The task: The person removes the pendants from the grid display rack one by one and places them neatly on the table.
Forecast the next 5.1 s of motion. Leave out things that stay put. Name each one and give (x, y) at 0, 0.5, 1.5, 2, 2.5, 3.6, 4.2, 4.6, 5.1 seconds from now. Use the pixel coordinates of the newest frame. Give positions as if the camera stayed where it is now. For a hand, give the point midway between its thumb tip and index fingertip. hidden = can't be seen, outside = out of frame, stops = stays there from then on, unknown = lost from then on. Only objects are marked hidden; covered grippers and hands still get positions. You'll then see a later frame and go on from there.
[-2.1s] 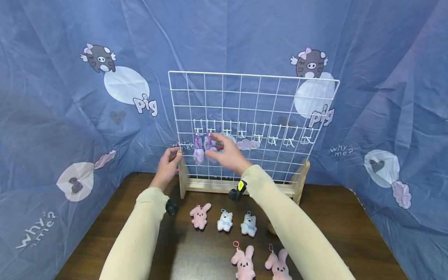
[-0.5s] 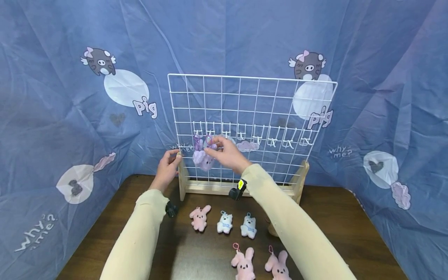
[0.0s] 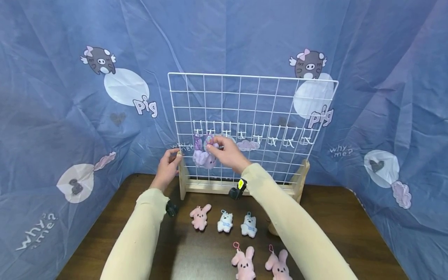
purple plush bunny pendant: (209, 159) (206, 161) (208, 161) (210, 166) (214, 177) (221, 211) (220, 233) (220, 246) (219, 254)
right hand: (206, 147) (207, 147) (212, 147) (213, 152) (215, 161) (218, 192) (218, 214) (218, 227) (218, 235)

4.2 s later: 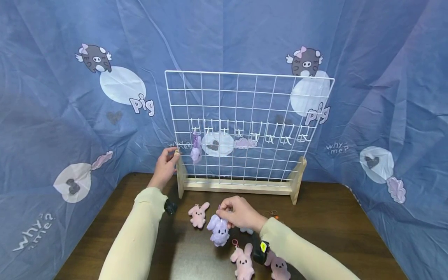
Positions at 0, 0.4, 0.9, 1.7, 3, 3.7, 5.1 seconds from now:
purple plush bunny pendant: (219, 230) (218, 243) (218, 251) (214, 259) (217, 256) stops
right hand: (217, 211) (217, 225) (216, 232) (214, 244) (206, 152) (201, 144) (194, 144)

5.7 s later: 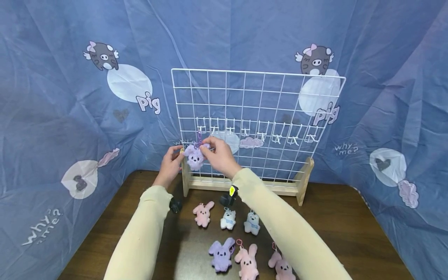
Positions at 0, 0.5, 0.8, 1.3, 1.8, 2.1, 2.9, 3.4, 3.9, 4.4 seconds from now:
purple plush bunny pendant: (195, 158) (195, 160) (197, 163) (200, 177) (199, 194) (199, 205) (195, 236) (190, 252) (188, 259) (191, 257)
right hand: (200, 145) (201, 147) (202, 151) (203, 165) (203, 182) (204, 192) (198, 221) (195, 234) (194, 239) (198, 233)

